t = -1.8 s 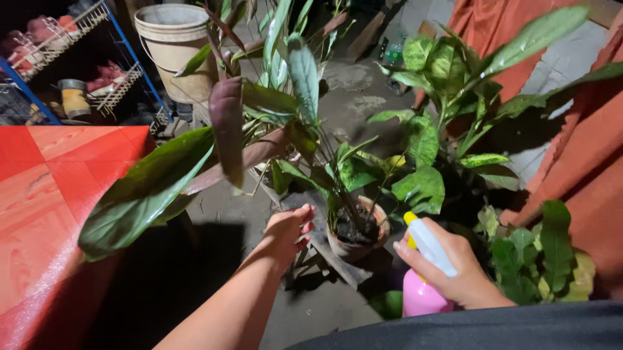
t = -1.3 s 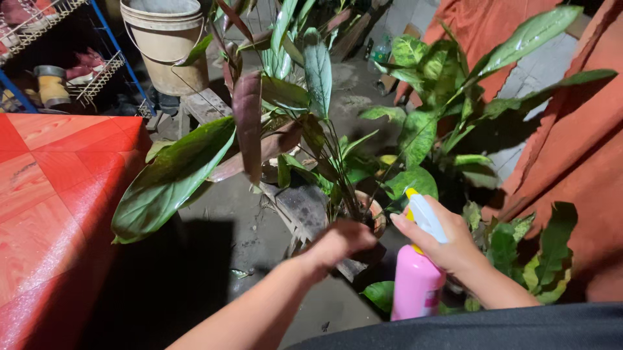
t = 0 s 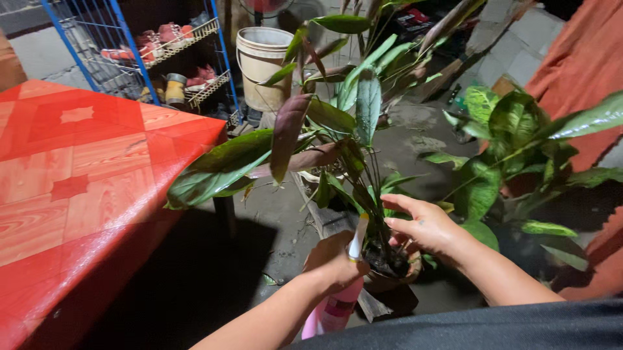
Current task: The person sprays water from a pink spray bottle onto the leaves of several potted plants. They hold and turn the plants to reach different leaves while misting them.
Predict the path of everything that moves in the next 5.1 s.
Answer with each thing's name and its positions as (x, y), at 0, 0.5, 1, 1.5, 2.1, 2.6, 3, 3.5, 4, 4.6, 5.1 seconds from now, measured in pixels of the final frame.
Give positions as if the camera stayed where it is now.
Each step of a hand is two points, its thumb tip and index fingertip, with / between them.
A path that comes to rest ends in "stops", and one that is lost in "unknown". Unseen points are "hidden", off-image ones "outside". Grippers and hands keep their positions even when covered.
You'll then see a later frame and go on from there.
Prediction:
pink spray bottle: (340, 292) (334, 294) (331, 302) (323, 301) (340, 302) (345, 291) (296, 297) (242, 295) (240, 266) (206, 190) (163, 165)
left hand: (367, 265)/(357, 247) (359, 268)/(348, 246) (353, 275)/(350, 255) (345, 275)/(331, 240) (361, 275)/(354, 255) (368, 274)/(360, 242) (317, 278)/(311, 246) (262, 271)/(247, 243) (251, 238)/(241, 234) (224, 174)/(214, 155) (176, 144)/(172, 131)
right hand: (385, 220)/(382, 201) (389, 222)/(387, 200) (414, 277)/(411, 257) (417, 321)/(410, 298) outside/(438, 335) outside outside (370, 266)/(367, 261) (331, 207)/(320, 216) (265, 218)/(267, 223) (291, 177)/(288, 182)

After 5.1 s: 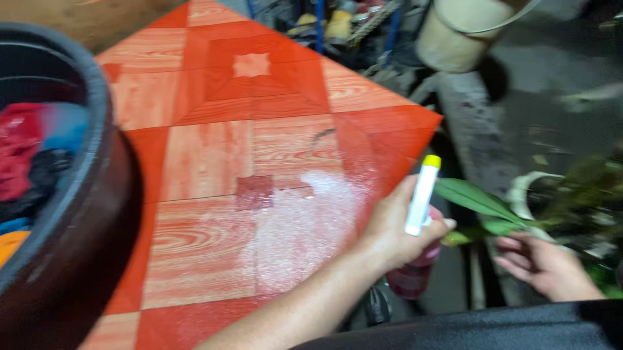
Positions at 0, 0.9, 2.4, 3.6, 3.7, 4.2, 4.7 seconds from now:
pink spray bottle: (416, 245) (445, 180) outside outside outside outside outside
left hand: (452, 226)/(431, 179) (470, 168)/(454, 136) outside/(543, 312) outside outside outside outside
right hand: (521, 233)/(507, 235) (531, 246)/(530, 251) outside outside outside outside outside

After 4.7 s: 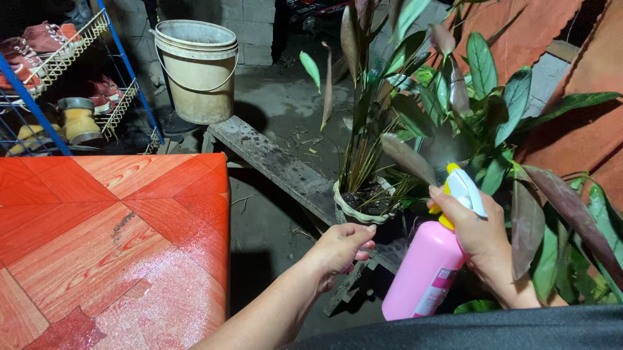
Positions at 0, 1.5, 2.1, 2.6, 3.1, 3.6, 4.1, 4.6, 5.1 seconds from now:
pink spray bottle: (432, 255) (372, 146) (358, 148) (366, 154) (380, 209) (370, 178) (366, 153) (374, 80) (376, 77)
left hand: (373, 228)/(374, 237) (317, 157)/(321, 164) (297, 140)/(302, 149) (315, 111)/(321, 118) (310, 115)/(314, 122) (316, 129)/(321, 134) (320, 112)/(322, 122) (343, 58)/(341, 60) (340, 74)/(344, 77)
right hand: (436, 193)/(435, 201) (377, 97)/(377, 99) (365, 105)/(365, 109) (371, 115)/(374, 117) (369, 179)/(374, 184) (379, 134)/(381, 142) (368, 111)/(370, 115) (378, 19)/(379, 25) (385, 15)/(386, 19)

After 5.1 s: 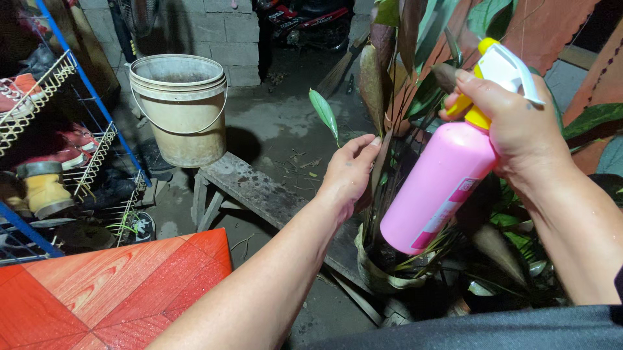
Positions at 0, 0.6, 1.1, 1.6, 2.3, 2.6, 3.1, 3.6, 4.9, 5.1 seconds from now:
pink spray bottle: (448, 160) (480, 175) (468, 207) (455, 263) outside outside outside outside outside outside
left hand: (377, 140)/(377, 137) (371, 151)/(377, 152) (354, 157)/(369, 167) (333, 223)/(346, 233) (387, 298)/(394, 311) outside outside outside outside outside
right hand: (465, 78)/(459, 78) (505, 90)/(512, 80) (480, 128)/(479, 137) (452, 203)/(454, 200) (501, 338)/(500, 326) outside outside outside outside outside

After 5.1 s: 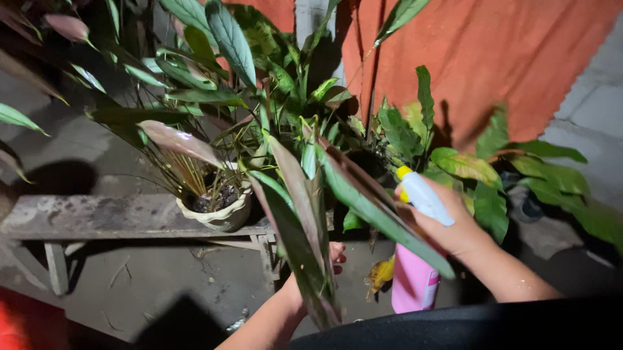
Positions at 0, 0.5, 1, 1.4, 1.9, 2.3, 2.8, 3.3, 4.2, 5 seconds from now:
pink spray bottle: (418, 261) (408, 224) (444, 133) (448, 93) (390, 57) (340, 66) (294, 73) (276, 52) (267, 56) (252, 43)
left hand: (338, 248)/(343, 248) (340, 214)/(345, 223) (367, 189)/(362, 190) (409, 135)/(404, 141) (313, 107)/(306, 95) (290, 116)/(260, 130) (276, 122)/(267, 130) (260, 129)/(254, 136) (259, 149)/(257, 156) (258, 115)/(259, 125)
right hand: (403, 206)/(397, 193) (378, 162)/(376, 172) (422, 121)/(415, 118) (425, 80)/(419, 79) (374, 53)/(362, 58) (321, 64)/(313, 67) (281, 75)/(276, 76) (271, 57)/(261, 61) (264, 64)/(258, 67) (245, 42)/(236, 51)

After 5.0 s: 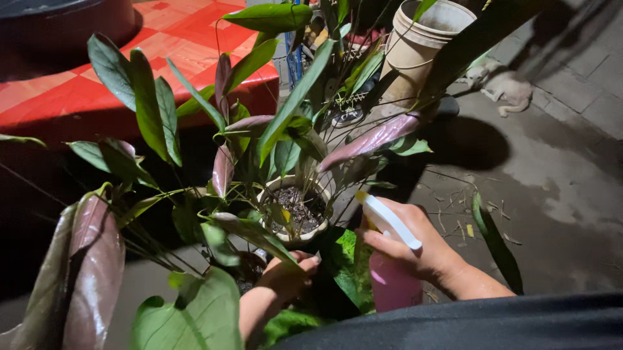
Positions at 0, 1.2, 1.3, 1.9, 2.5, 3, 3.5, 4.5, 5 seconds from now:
pink spray bottle: (394, 269) (426, 242) (429, 241) (486, 230) (488, 159) (481, 91) (485, 66) (457, 74) (450, 49)
left hand: (316, 260)/(315, 265) (321, 261)/(321, 262) (325, 259)/(326, 260) (376, 235)/(379, 237) (374, 229)/(371, 231) (371, 188)/(372, 193) (380, 184)/(383, 190) (420, 160)/(413, 166) (435, 125)/(426, 132)
right hand: (370, 240)/(369, 224) (415, 193)/(415, 184) (421, 199)/(416, 187) (464, 187)/(457, 175) (460, 131)/(456, 122) (456, 76)/(448, 71) (467, 58)/(453, 57) (444, 57)/(428, 57) (439, 28)/(426, 32)

